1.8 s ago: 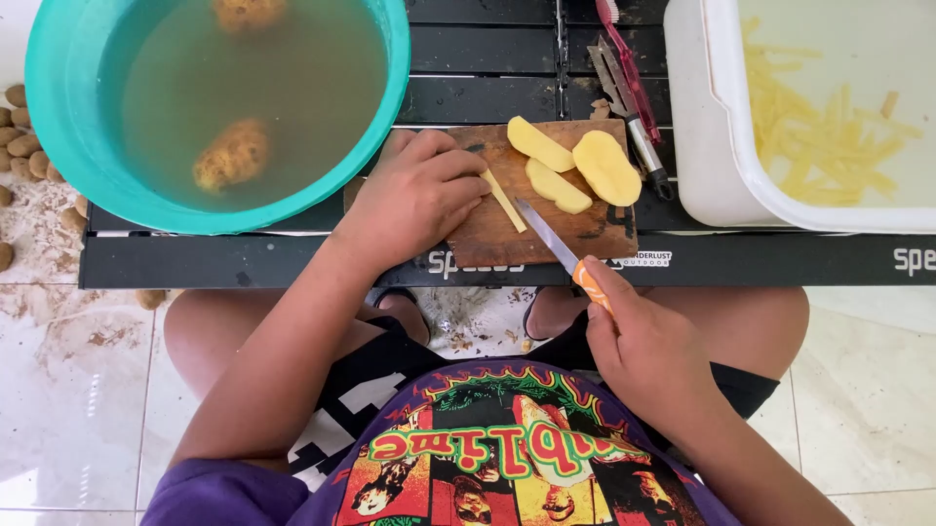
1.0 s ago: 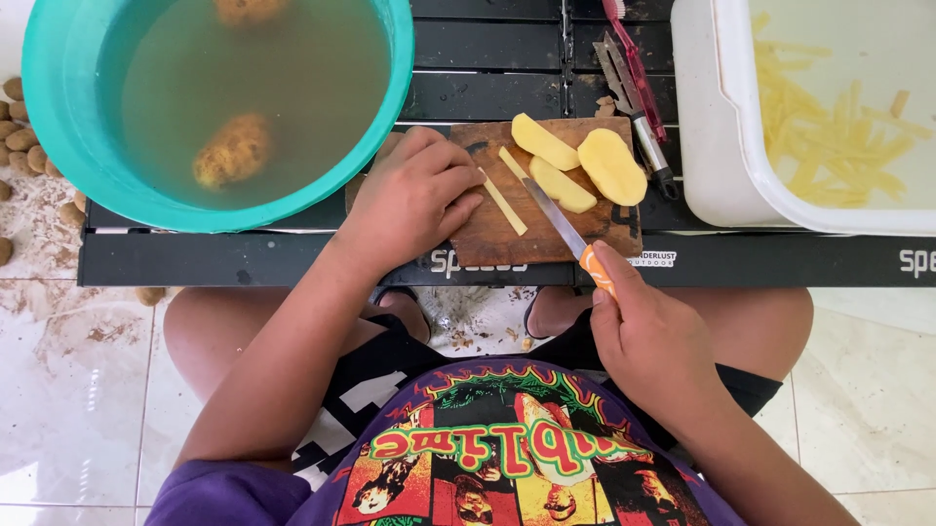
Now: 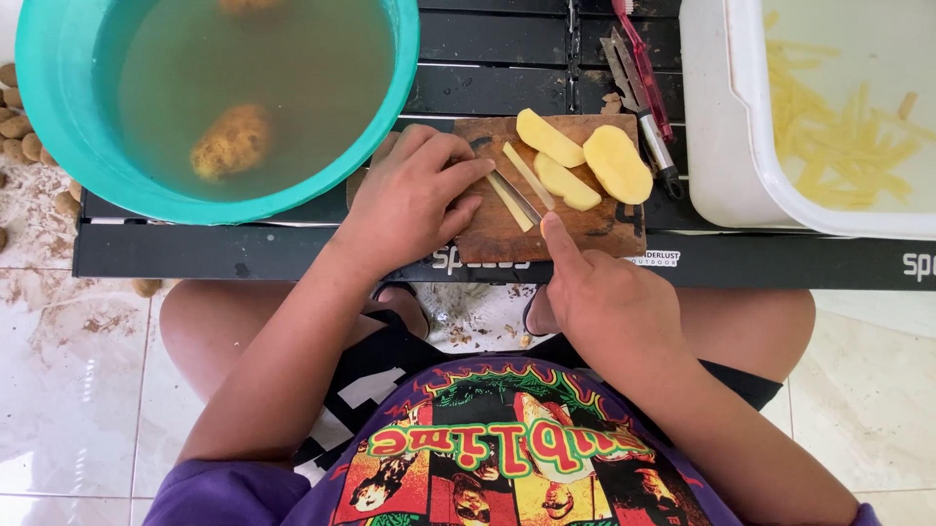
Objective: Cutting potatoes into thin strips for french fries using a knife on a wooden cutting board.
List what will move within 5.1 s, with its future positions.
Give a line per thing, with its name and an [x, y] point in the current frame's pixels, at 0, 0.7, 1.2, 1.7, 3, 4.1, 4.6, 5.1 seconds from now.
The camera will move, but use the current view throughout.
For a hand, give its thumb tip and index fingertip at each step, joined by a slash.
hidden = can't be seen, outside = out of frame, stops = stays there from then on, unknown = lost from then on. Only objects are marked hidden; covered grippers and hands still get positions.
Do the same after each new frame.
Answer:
orange-handled knife: [541, 219] [541, 226] [552, 236] [585, 283] [593, 229] [583, 233] [586, 227] [613, 217]
thin potato strip: [509, 202] [515, 205] [512, 202] [510, 201] [512, 198] [524, 198] [538, 203] [568, 192]
thin potato strip: [528, 175] [528, 175] [528, 175] [528, 175] [521, 189] [529, 198] [544, 206] [572, 195]
left hand: [475, 198]/[486, 168] [487, 166]/[492, 167] [486, 164]/[494, 162] [481, 164]/[490, 159] [502, 172]/[497, 154] [503, 185]/[522, 160] [510, 167]/[520, 151] [490, 236]/[498, 229]
right hand: [562, 269]/[548, 216] [552, 301]/[559, 223] [573, 300]/[573, 236] [622, 343]/[613, 287] [632, 260]/[610, 224] [623, 250]/[594, 223] [632, 244]/[604, 225] [660, 248]/[633, 220]

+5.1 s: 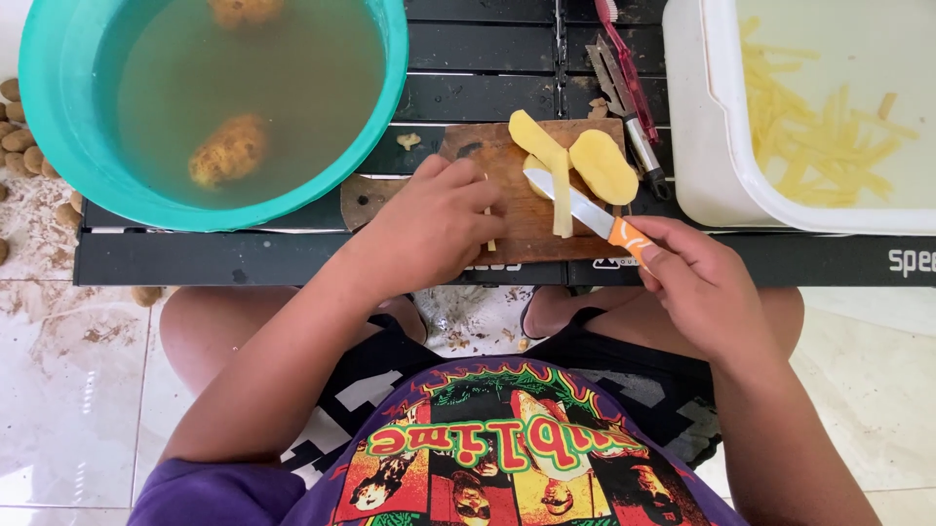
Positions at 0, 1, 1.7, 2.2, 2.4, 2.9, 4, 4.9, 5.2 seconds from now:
orange-handled knife: [605, 225] outside [746, 180] [652, 209] [664, 205] [664, 208] [562, 245] [536, 244] [534, 236]
narrow potato slice: [537, 139] [537, 139] [541, 165] [531, 184] [568, 161] [554, 160] stops
half-moon potato slice: [538, 175] [538, 175] [538, 175] [538, 175] [538, 175] [565, 213] [507, 213] stops
left hand: [485, 244]/[492, 237] [735, 43]/[781, 18] [498, 162]/[523, 145] [511, 165]/[517, 160] [541, 144]/[553, 134] [548, 222]/[550, 186] [500, 205]/[494, 211] [514, 248]/[499, 211] [511, 245]/[498, 215]
right hand: [651, 255]/[626, 228] outside [775, 243]/[800, 206] [685, 262]/[696, 226] [693, 262]/[707, 225] [692, 262]/[705, 231] [586, 295]/[589, 250] [564, 294]/[549, 247] [559, 288]/[542, 241]

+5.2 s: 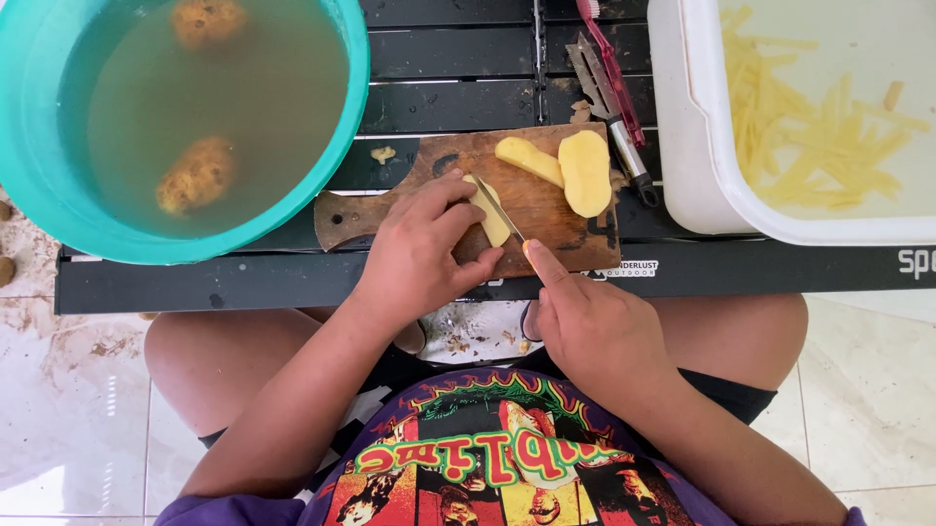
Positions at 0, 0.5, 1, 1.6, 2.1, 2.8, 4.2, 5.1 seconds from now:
orange-handled knife: [521, 238] [512, 221] [557, 295] [571, 278] [534, 229] [512, 229] [553, 290] [538, 264]
tapered potato strip: hidden hidden hidden [478, 167] [493, 159] [497, 177] stops
right hand: [548, 290]/[530, 242] [539, 284]/[534, 222] [595, 362]/[582, 305] [599, 339]/[594, 277] [557, 283]/[552, 225] [540, 285]/[529, 232] [586, 348]/[581, 293] [570, 315]/[554, 261]

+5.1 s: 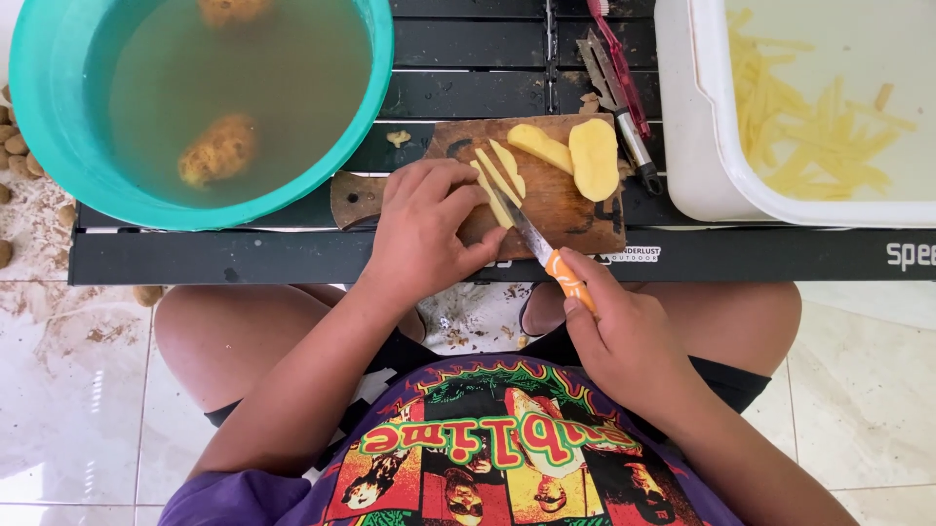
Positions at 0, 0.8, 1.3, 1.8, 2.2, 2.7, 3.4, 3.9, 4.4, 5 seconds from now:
orange-handled knife: [544, 253] [527, 234] [511, 221] [507, 222] [510, 220] [510, 218] [537, 225] [574, 260] [604, 280] [576, 257]
half-moon potato slice: [493, 194] [490, 192] [489, 194] [487, 194] [488, 193] [493, 195] [513, 207] [510, 204] [516, 209] [502, 201]
left hand: [503, 227]/[486, 201] [500, 224]/[470, 174] [500, 230]/[466, 175] [500, 231]/[467, 177] [498, 231]/[467, 180] [490, 217]/[475, 167] [488, 181]/[492, 178] [489, 172]/[484, 174] [488, 222]/[499, 193] [480, 241]/[486, 203]
right hand: [575, 304]/[559, 251] [548, 288]/[542, 231] [534, 278]/[526, 221] [530, 276]/[522, 221] [531, 275]/[525, 218] [534, 280]/[525, 222] [577, 275]/[563, 223] [618, 322]/[600, 262] [649, 337]/[636, 278] [605, 309]/[603, 255]

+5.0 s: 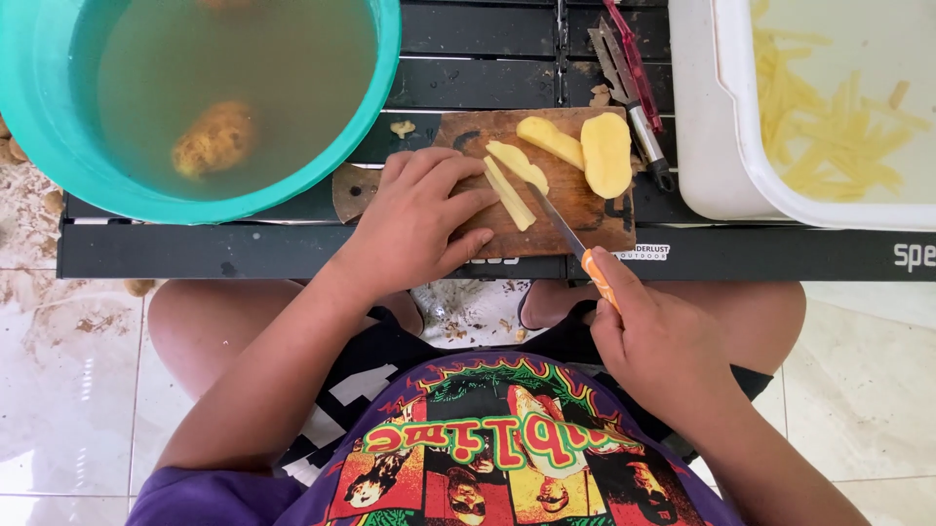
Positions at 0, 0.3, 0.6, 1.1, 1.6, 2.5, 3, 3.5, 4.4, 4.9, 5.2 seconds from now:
orange-handled knife: [581, 253] [551, 238] [549, 236] [540, 236] [538, 233] [530, 251] [540, 245] [597, 224] [602, 219] [606, 219] [616, 218]
half-moon potato slice: [507, 194] [506, 193] [500, 197] [502, 193] [500, 193] [486, 199] [493, 220] [489, 211] stops
tapered potato strip: [516, 162] [516, 162] [520, 161] [522, 160] [522, 160] [522, 160] [522, 160] [522, 160] [531, 166] [545, 189] [541, 172]
left hand: [484, 235]/[491, 196] [484, 238]/[490, 199] [486, 239]/[493, 198] [492, 231]/[494, 204] [496, 232]/[495, 205] [492, 232]/[490, 211] [507, 209]/[517, 212] [499, 192]/[507, 184] [522, 181]/[521, 133] [517, 183]/[521, 168] [509, 167]/[507, 163]
right hand: [609, 306]/[609, 251] [582, 290]/[576, 233] [579, 287]/[576, 231] [562, 287]/[552, 236] [563, 282]/[551, 228] [557, 302]/[539, 256] [573, 297]/[549, 260] [623, 273]/[614, 228] [622, 268]/[626, 225] [630, 267]/[635, 224] [638, 267]/[645, 224]

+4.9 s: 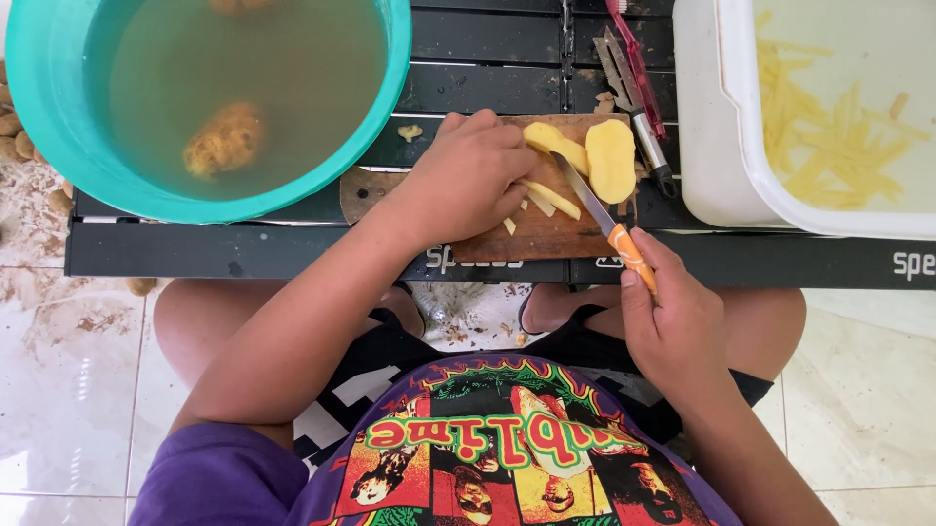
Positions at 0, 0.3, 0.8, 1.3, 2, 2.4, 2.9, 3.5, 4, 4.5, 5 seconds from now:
orange-handled knife: [610, 226] [620, 225] [620, 226] [539, 257] [560, 243] [545, 231] [540, 224] [536, 225] [524, 222] [554, 234] [580, 231]
tapered potato strip: [550, 196] [547, 179] [520, 163] [463, 173] [507, 193] [508, 192] [508, 195] [508, 194] [503, 194] [500, 194] [520, 209]
left hand: [521, 189]/[526, 175] [514, 173]/[513, 169] [491, 165]/[517, 125] [427, 182]/[451, 169] [502, 190]/[493, 177] [500, 192]/[492, 176] [497, 196]/[494, 178] [495, 197]/[493, 179] [498, 197]/[492, 182] [497, 195]/[497, 197] [519, 180]/[518, 189]
right hand: [634, 274]/[639, 232] [641, 275]/[649, 231] [643, 276]/[650, 231] [566, 298]/[561, 259] [581, 291]/[581, 246] [569, 276]/[562, 231] [558, 271]/[549, 225] [556, 276]/[547, 226] [547, 276]/[530, 230] [592, 280]/[567, 234] [612, 276]/[590, 240]

